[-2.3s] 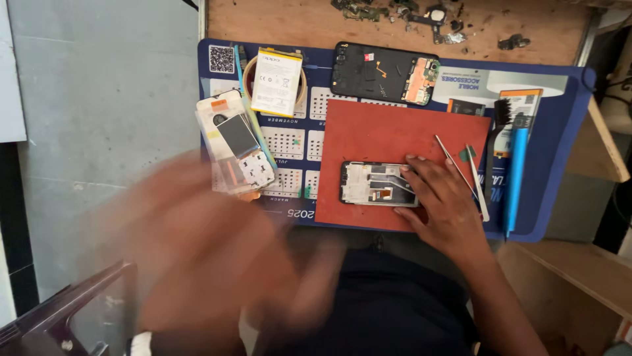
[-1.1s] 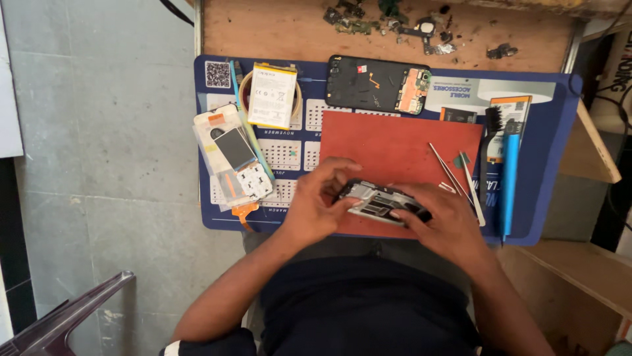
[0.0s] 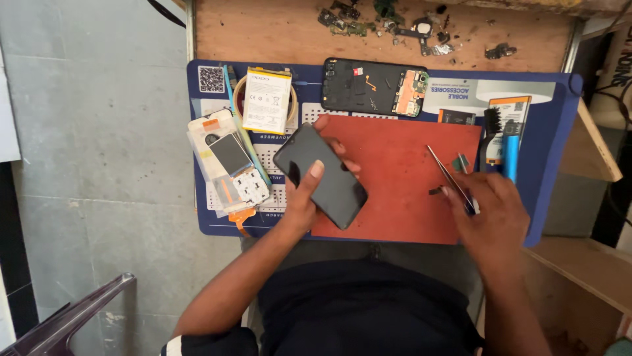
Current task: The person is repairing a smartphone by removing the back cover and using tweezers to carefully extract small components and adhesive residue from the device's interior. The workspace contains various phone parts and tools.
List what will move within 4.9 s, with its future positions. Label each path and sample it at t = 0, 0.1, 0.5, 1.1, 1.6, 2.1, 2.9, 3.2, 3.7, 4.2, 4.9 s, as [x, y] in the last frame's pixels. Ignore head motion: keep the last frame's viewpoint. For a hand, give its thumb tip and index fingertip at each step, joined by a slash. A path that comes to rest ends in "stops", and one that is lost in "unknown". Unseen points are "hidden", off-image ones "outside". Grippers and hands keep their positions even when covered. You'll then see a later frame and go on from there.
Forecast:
black perforated phone midframe: [321, 177] [325, 176] [333, 180] [336, 177] [338, 165] [332, 172] [357, 173] [354, 180] [363, 192] [370, 191] [364, 206]
phone display panel with orange flex cable: [321, 176] [325, 175] [333, 180] [336, 177] [338, 165] [332, 172] [355, 185] [352, 191] [363, 196] [370, 194] [366, 213]
metal tweezers: [451, 178] [449, 177] [434, 155] [440, 139] stops
small razor blade piece: [436, 191] [436, 191] [436, 191] [436, 191] [437, 192] [437, 192] [395, 147] [385, 164] [407, 193] [422, 191] hidden
left hand: [319, 164]/[322, 122] [315, 163]/[333, 121] [286, 169]/[352, 151] [281, 167]/[348, 144] [286, 159]/[361, 138] [279, 153]/[358, 137] [312, 178]/[393, 171] [310, 190]/[386, 182] [320, 207]/[392, 182] [391, 212]/[373, 197] [386, 208]/[357, 217]
right hand: [446, 188]/[456, 174] [446, 187]/[456, 176] [441, 164]/[448, 158] [358, 223]/[370, 178] [426, 188]/[432, 173] [448, 194]/[452, 190] [403, 160]/[407, 152] [397, 169]/[400, 163] [405, 184]/[403, 177] [406, 185]/[403, 179] [409, 202]/[416, 200]

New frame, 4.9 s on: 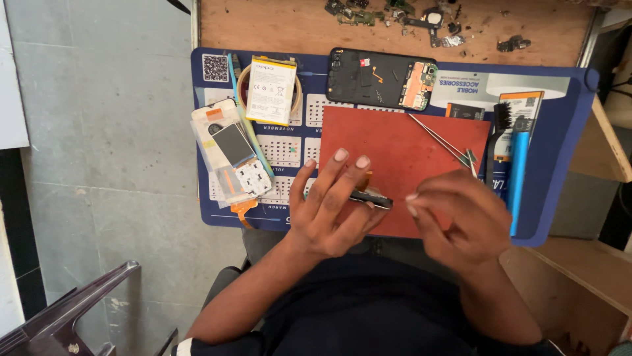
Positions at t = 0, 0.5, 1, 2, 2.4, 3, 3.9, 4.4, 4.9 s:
black perforated phone midframe: [365, 198] [357, 191] [328, 159] [403, 144] [405, 142] [399, 137] stops
phone display panel with orange flex cable: [367, 204] [361, 202] [314, 200] [280, 173] [205, 10] [222, 23] outside outside outside
left hand: [387, 200]/[359, 208] [370, 198]/[350, 189] [332, 212]/[319, 158] [273, 166]/[248, 124] [191, 10]/outside outside outside outside outside
right hand: [409, 195]/[417, 193] [406, 191]/[408, 188] [355, 183]/[355, 145] [400, 168]/[404, 156] [399, 163]/[404, 153] [394, 158]/[399, 145] stops

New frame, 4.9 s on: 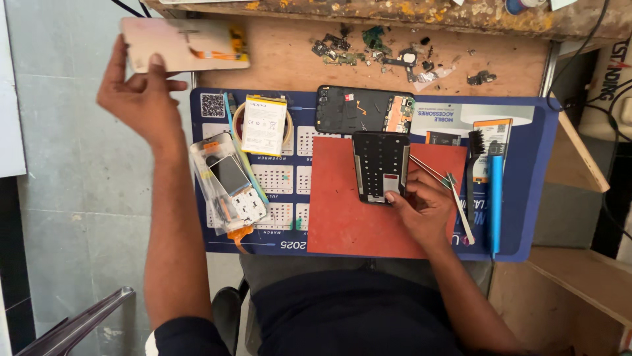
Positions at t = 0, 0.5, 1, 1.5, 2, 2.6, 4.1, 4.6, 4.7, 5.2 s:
black perforated phone midframe: [381, 168] [380, 167] [379, 167] [379, 168] [379, 167] [378, 166] [347, 192] [356, 193] [359, 196] [348, 186]
phone display panel with orange flex cable: [185, 44] [226, 39] [241, 39] [243, 37] [256, 36] stops
left hand: [154, 35]/[110, 5] [202, 34]/[171, 21] [213, 28]/[187, 22] [220, 30]/[191, 28] [235, 24]/[202, 20] [240, 100]/[226, 77] [318, 142]/[372, 138] [325, 149]/[374, 144] [326, 153]/[374, 147] [308, 151]/[362, 132]
right hand: [382, 186]/[386, 176] [382, 187]/[386, 178] [382, 186]/[386, 175] [383, 186]/[386, 177] [383, 186]/[386, 177] [383, 188]/[386, 177] [412, 188]/[412, 185] [410, 186]/[410, 178] [406, 188]/[404, 180] [420, 179]/[426, 173]

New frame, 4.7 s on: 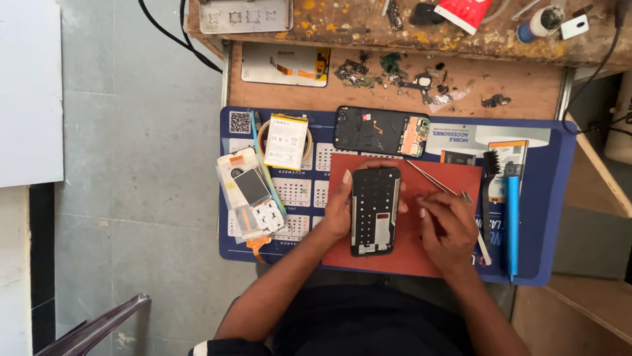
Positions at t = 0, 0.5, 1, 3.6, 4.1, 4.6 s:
black perforated phone midframe: [375, 211] [365, 201] [398, 198] [420, 198] stops
left hand: [345, 169]/[390, 165] [328, 167]/[380, 150] [371, 165]/[388, 133] unknown
right hand: [422, 206]/[420, 197] [436, 197]/[442, 192] [413, 190]/[396, 185] [437, 185]/[417, 176] [438, 189]/[415, 180] [436, 190]/[414, 182]

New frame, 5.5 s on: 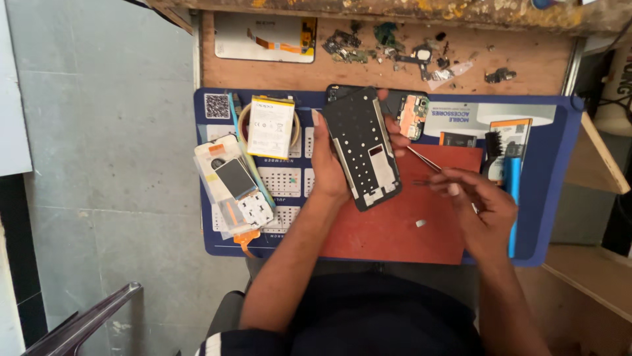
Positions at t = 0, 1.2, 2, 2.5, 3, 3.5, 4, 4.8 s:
black perforated phone midframe: [361, 149] [359, 160] [347, 158] [348, 158] [342, 155] [340, 155] [339, 157] [352, 163]
metal tweezers: [434, 167] [468, 174] [434, 212] [397, 228] [374, 225] [369, 224] [369, 223] [405, 202]
left hand: [309, 115]/[381, 95] [306, 134]/[377, 111] [291, 133]/[364, 102] [292, 138]/[365, 110] [280, 143]/[349, 109] [279, 147]/[345, 111] [278, 149]/[344, 113] [297, 154]/[373, 124]
right hand: [448, 181]/[444, 167] [465, 189]/[480, 157] [459, 233]/[454, 216] [400, 235]/[404, 217] [379, 231]/[384, 220] [376, 231]/[377, 225] [382, 229]/[376, 226] [414, 203]/[418, 192]

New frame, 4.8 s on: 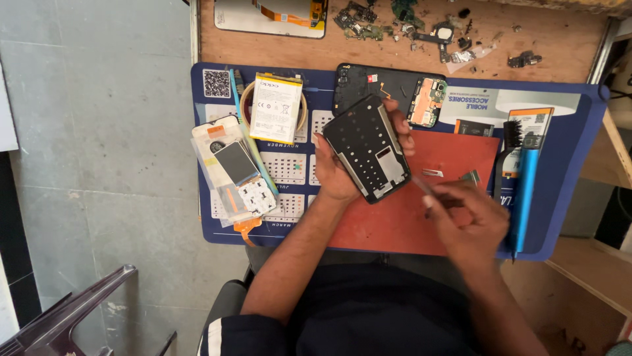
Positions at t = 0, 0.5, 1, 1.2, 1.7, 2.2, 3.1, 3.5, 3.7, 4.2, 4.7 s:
black perforated phone midframe: [366, 149] [370, 154] [387, 169] [381, 189] [378, 192] [376, 193] [372, 198] stops
metal tweezers: [432, 195] [451, 179] [450, 169] [443, 169] [428, 162] [426, 160] [428, 162] [427, 162] [427, 163] [417, 163] [428, 165]
left hand: [307, 138]/[390, 108] [320, 133]/[395, 111] [345, 126]/[416, 113] [346, 138]/[409, 125] [343, 139]/[409, 136] [343, 140]/[407, 138] [342, 136]/[412, 145] [343, 137]/[410, 147] stops
right hand: [427, 194]/[433, 183] [449, 184]/[458, 175] [448, 174]/[454, 160] [440, 170]/[446, 157] [435, 168]/[434, 157] [433, 167]/[432, 158] [434, 166]/[437, 164] [438, 168]/[434, 162] [437, 167]/[433, 160] [434, 170]/[426, 162] [440, 169]/[437, 164]

